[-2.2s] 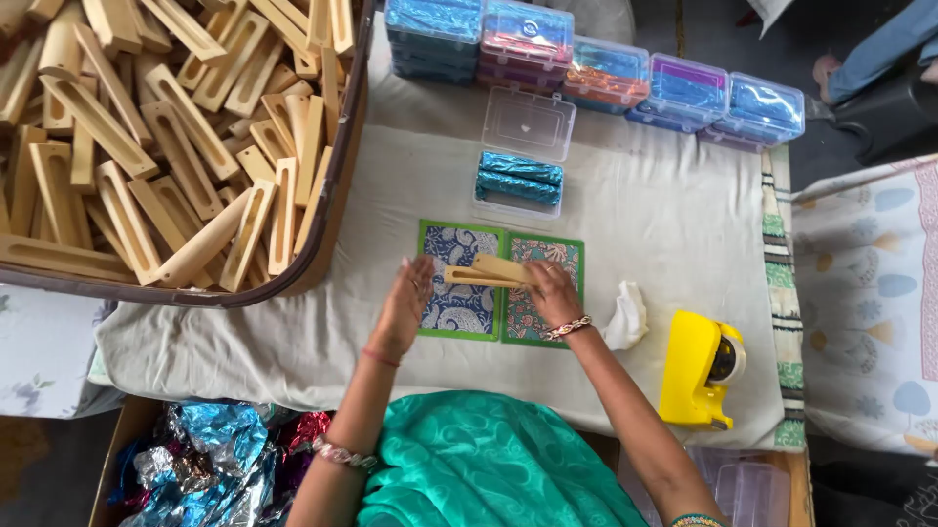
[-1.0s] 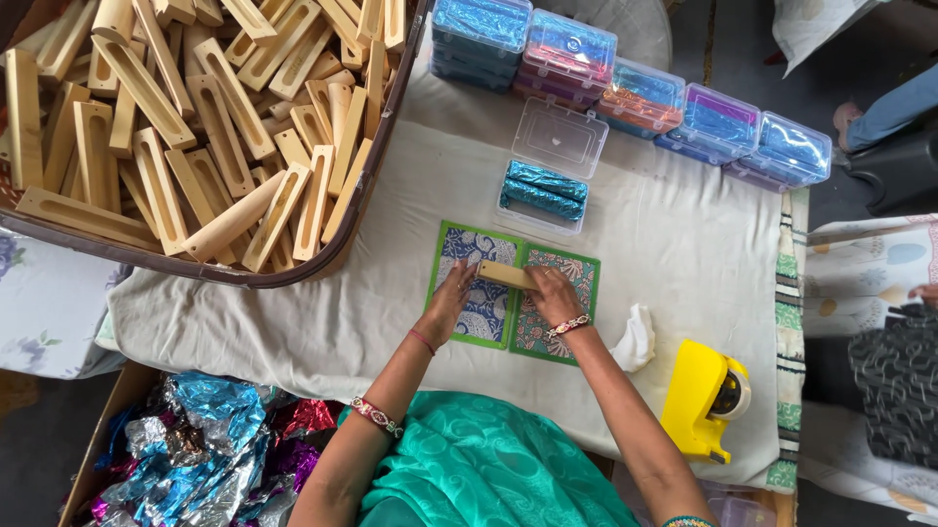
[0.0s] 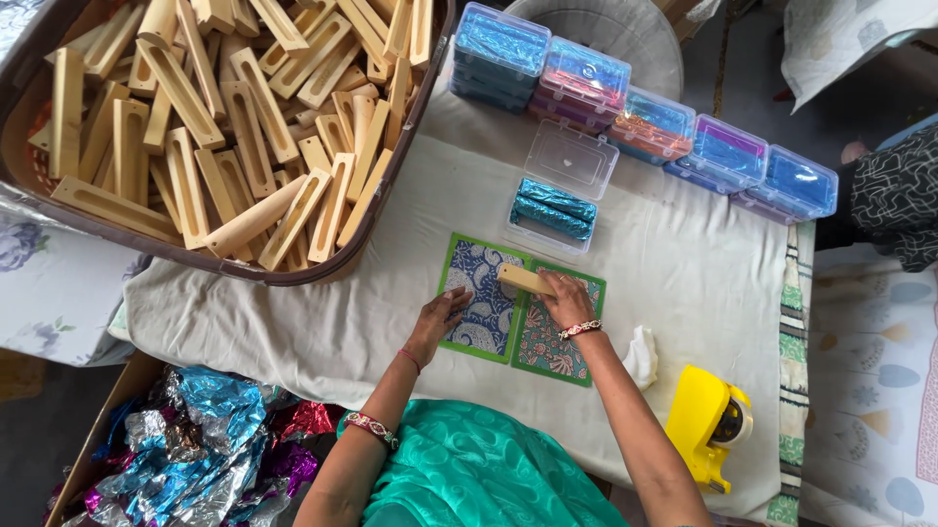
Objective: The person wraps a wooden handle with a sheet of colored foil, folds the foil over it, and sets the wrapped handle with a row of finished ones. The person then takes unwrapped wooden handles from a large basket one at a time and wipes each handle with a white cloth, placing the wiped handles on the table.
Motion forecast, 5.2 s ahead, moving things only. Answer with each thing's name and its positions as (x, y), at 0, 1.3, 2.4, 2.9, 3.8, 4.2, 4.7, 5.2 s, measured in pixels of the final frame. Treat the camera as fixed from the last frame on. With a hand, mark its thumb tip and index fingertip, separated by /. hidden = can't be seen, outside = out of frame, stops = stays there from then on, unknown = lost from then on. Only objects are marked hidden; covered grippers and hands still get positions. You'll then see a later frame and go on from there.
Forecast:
pair of wooden handles: (533, 283) (508, 277) stops
blue and silver foil sheet: (223, 401) (223, 401) (223, 401) (223, 401) (223, 401) (215, 389) (250, 391) (265, 388)
crumpled blue foil sheet: (169, 465) (169, 465) (169, 465) (169, 465) (156, 465) (90, 484) (140, 486) (149, 494)
left hand: (449, 291)/(463, 288) (236, 432)/(246, 429) (204, 468)/(211, 465) (229, 441)/(188, 431) (157, 453)/(152, 449) (204, 426)/(199, 429) (230, 428)/(175, 435) (236, 466)/(191, 464)
right hand: (537, 296)/(539, 271) (506, 315)/(508, 302) (520, 313)/(519, 301) (526, 314)/(523, 302) (465, 298)/(460, 286) (221, 437)/(177, 410) (269, 376)/(263, 375) (264, 342)/(271, 341)

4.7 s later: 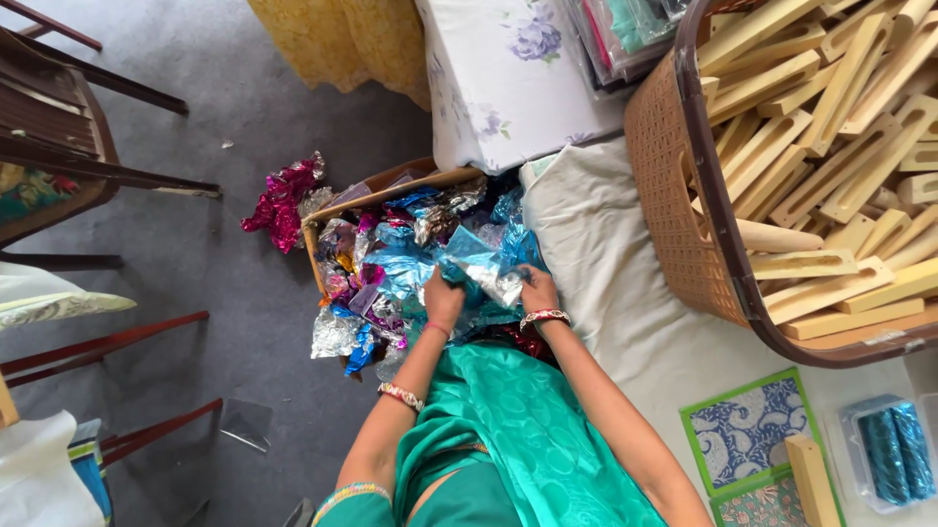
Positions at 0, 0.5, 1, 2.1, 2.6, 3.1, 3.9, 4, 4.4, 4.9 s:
blue and silver foil sheet: (488, 266) (509, 285) (517, 288) (498, 261) (512, 275) (511, 234) (537, 266) (547, 274) (532, 280) (537, 265)
crumpled blue foil sheet: (412, 274) (396, 273) stops
left hand: (465, 284)/(432, 247) (428, 299)/(407, 265) (524, 322)/(505, 274) (490, 277)/(495, 265) (486, 269)/(493, 260) (406, 239)/(421, 239) (541, 247)/(513, 191) (537, 236)/(522, 217) (507, 223)/(506, 229) (476, 214)/(476, 228)
right hand: (514, 276)/(510, 270) (556, 264)/(558, 267) (540, 265)/(544, 267) (565, 265)/(558, 265) (549, 280)/(546, 271) (593, 277)/(592, 272) (619, 304)/(620, 294) (613, 306)/(620, 293) (614, 267)/(609, 269) (641, 279)/(633, 289)

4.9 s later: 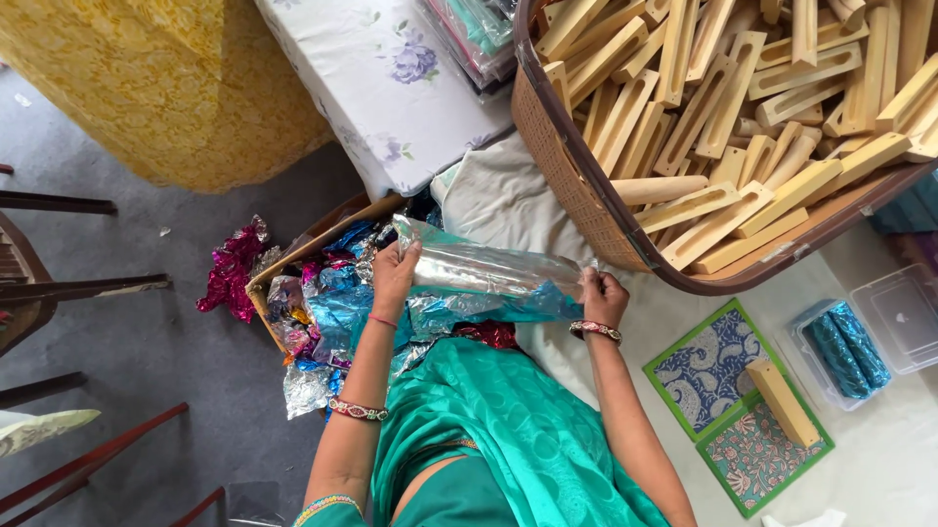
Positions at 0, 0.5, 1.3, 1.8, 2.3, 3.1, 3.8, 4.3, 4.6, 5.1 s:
pair of wooden handles: (783, 403) (783, 403) (783, 403) (783, 403) (778, 414) (783, 455) (768, 406) (794, 411) (814, 422) (857, 447)
blue and silver foil sheet: (491, 275) (552, 295) (691, 403) (660, 359) (654, 332) (655, 356) (685, 366) (668, 394) (698, 420) (665, 403)
left hand: (417, 241)/(421, 253) (486, 254)/(485, 262) (613, 338)/(600, 343) (709, 370)/(722, 322) (674, 363)/(712, 329) (715, 415)/(733, 375) (636, 444)/(669, 399) (680, 486)/(672, 467) (730, 374)/(729, 352) (702, 363)/(701, 332)
right hand: (589, 267)/(584, 277) (650, 335)/(645, 329) (793, 435)/(794, 414) (748, 381)/(736, 358) (784, 432)/(811, 410) (752, 455)/(771, 447) (718, 398)/(747, 392) (733, 403)/(758, 391) (732, 406)/(761, 392) (722, 437)/(716, 447)

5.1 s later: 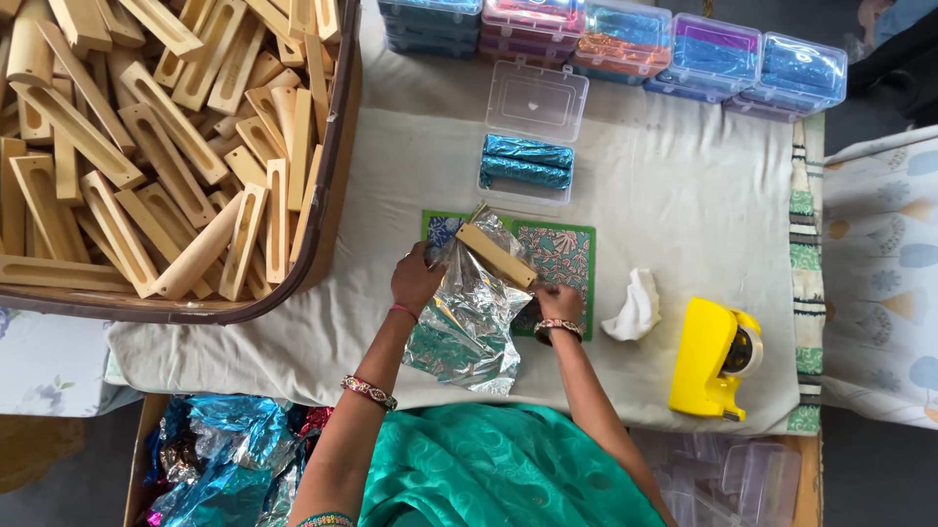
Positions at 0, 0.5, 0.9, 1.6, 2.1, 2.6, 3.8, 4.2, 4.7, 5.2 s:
blue and silver foil sheet: (469, 310) (468, 310) (480, 309) (487, 305) (483, 305) (479, 306) (484, 306) (489, 307) stops
left hand: (447, 265)/(428, 243) (439, 275)/(423, 254) (434, 288)/(426, 264) (412, 352)/(406, 326) (496, 340)/(496, 297) (495, 340)/(497, 296) (498, 339)/(499, 295) (475, 256)/(468, 244) (467, 214)/(467, 206) (507, 253)/(517, 215)
right hand: (534, 283)/(543, 292) (538, 277)/(541, 277) (564, 251)/(567, 252) (532, 365)/(525, 332) (512, 258)/(510, 227) (517, 256)/(515, 230) (516, 261)/(512, 234) (541, 243)/(551, 221) (554, 239)/(556, 230) (559, 248)/(557, 239)

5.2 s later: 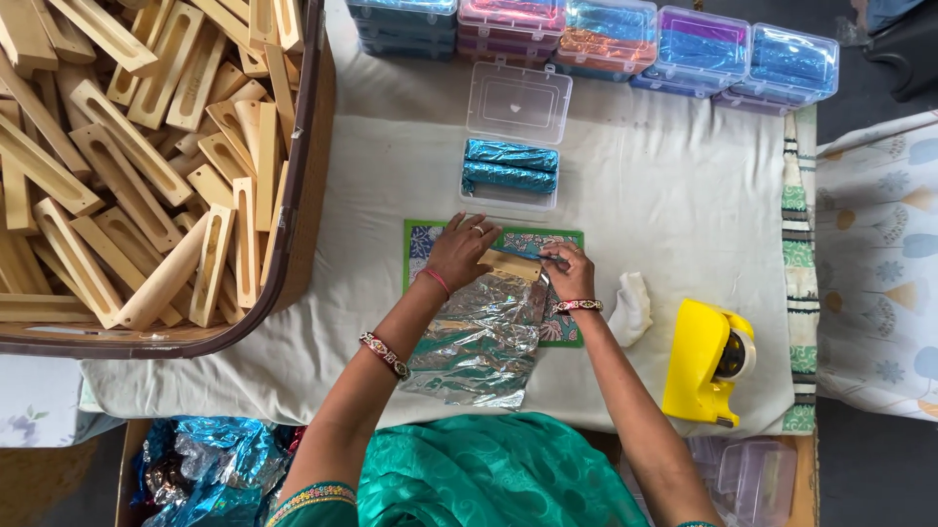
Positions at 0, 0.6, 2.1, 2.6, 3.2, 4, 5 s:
pair of wooden handles: (500, 263) (495, 269) (482, 275) (497, 275) (505, 278) (482, 268) (495, 278)
left hand: (490, 268)/(499, 229) (491, 267)/(495, 247) (437, 293)/(436, 280) (466, 280)/(477, 258) (463, 282)/(473, 261) (410, 269)/(422, 235) (466, 277)/(474, 267)
right hand: (544, 260)/(542, 250) (554, 252)/(556, 248) (513, 297)/(522, 269) (522, 298)/(532, 269) (550, 297)/(553, 277) (525, 289)/(528, 263) (515, 298)/(523, 265)

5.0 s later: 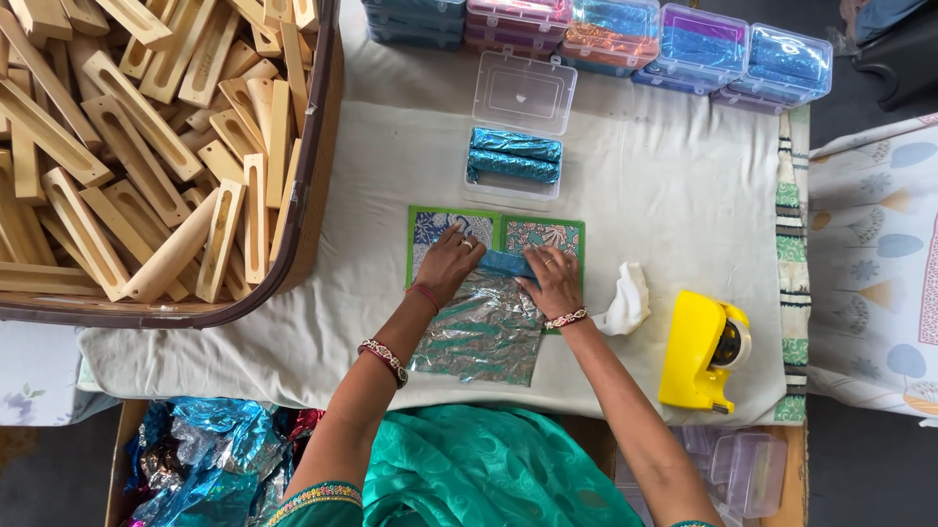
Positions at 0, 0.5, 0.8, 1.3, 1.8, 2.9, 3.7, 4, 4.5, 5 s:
pair of wooden handles: (497, 263) (497, 259) (498, 259) (498, 264) (483, 256) (493, 279) (488, 277) stops
blue and silver foil sheet: (481, 318) (482, 311) (484, 311) (485, 312) (474, 300) (485, 312) (485, 302) (486, 295) stops
left hand: (470, 260)/(478, 249) (477, 256)/(477, 244) (478, 259)/(478, 246) (475, 273)/(470, 251) (400, 240)/(406, 233) (465, 280)/(472, 263) (468, 284)/(470, 267) (473, 288)/(466, 256) (462, 279)/(461, 263) (452, 280)/(458, 259)
right hand: (517, 282)/(526, 249) (518, 274)/(525, 248) (520, 266)/(525, 250) (517, 279)/(525, 254) (514, 280)/(526, 255) (507, 294)/(517, 269) stops

